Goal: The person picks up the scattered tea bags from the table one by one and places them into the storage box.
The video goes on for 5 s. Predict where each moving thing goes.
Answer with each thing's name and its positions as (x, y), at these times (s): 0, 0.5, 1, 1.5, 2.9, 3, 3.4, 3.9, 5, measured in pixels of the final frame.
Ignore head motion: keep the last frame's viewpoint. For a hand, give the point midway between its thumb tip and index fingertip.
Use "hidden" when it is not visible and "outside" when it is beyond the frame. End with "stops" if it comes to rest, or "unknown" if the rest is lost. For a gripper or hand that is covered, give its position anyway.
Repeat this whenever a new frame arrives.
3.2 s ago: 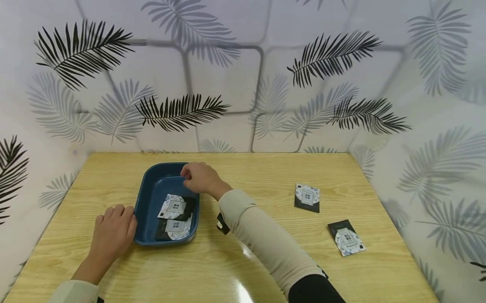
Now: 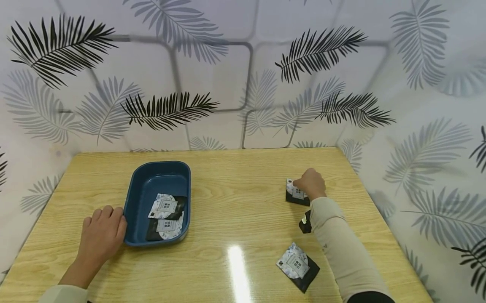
black and white tea bag: (297, 192) (297, 192) (298, 192) (298, 192) (284, 177) (283, 175) (279, 172) (274, 170) (265, 169)
right hand: (297, 181) (296, 184) (296, 187) (297, 187) (284, 171) (283, 169) (278, 168) (274, 166) (264, 163)

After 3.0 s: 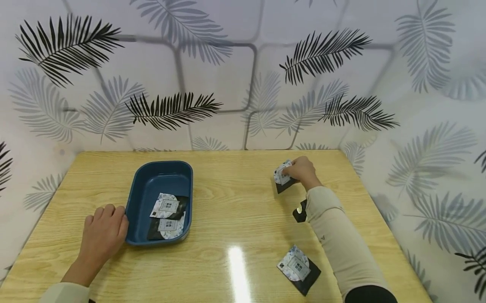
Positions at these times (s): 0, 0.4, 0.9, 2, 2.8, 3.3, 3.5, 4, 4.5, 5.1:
black and white tea bag: (286, 177) (281, 173) (277, 171) (268, 170) (258, 169) (251, 169) (249, 168) (243, 168) (239, 168) (231, 169)
right hand: (285, 171) (281, 169) (276, 167) (267, 165) (256, 163) (250, 163) (249, 162) (244, 162) (238, 161) (231, 162)

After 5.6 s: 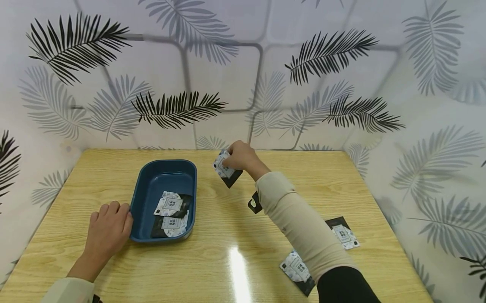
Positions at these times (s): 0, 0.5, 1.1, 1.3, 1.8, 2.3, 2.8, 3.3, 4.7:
black and white tea bag: (228, 168) (221, 169) (214, 169) (210, 170) (202, 172) (194, 174) (183, 178) (177, 182) (170, 192)
right hand: (228, 162) (223, 163) (216, 163) (214, 163) (207, 165) (201, 166) (192, 170) (187, 174) (183, 180)

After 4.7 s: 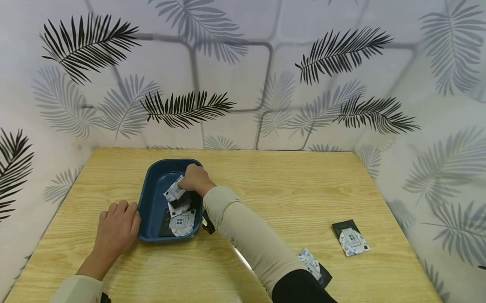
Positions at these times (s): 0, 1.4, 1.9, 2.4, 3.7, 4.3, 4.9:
right hand: (191, 180) (215, 177) (238, 173) (270, 176) (328, 203) (344, 214) (343, 220)

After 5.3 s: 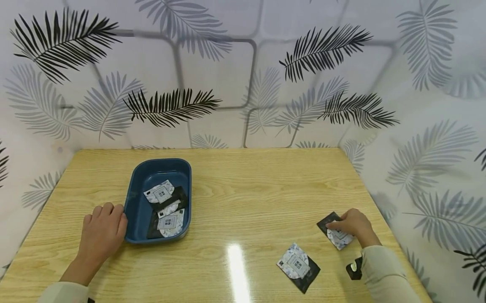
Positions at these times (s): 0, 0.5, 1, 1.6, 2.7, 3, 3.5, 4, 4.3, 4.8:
black and white tea bag: (336, 231) (338, 230) (335, 224) (324, 208) (305, 191) (298, 188) (290, 184) (280, 180) (274, 178) (269, 176)
right hand: (329, 220) (332, 216) (328, 214) (318, 200) (299, 184) (292, 181) (286, 178) (276, 174) (271, 172) (266, 170)

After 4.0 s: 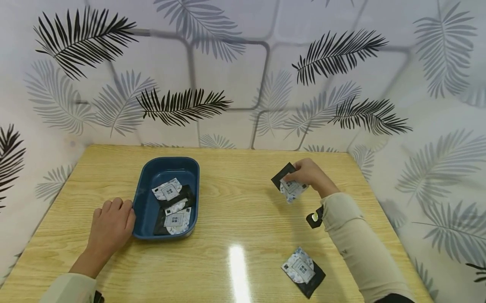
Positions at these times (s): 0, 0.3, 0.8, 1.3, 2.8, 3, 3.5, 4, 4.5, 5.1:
black and white tea bag: (289, 183) (284, 181) (278, 178) (267, 176) (227, 171) (219, 172) (208, 171) (199, 174) (190, 179) (183, 184)
right hand: (284, 176) (279, 175) (274, 173) (264, 170) (231, 164) (224, 164) (212, 164) (205, 165) (198, 172) (195, 173)

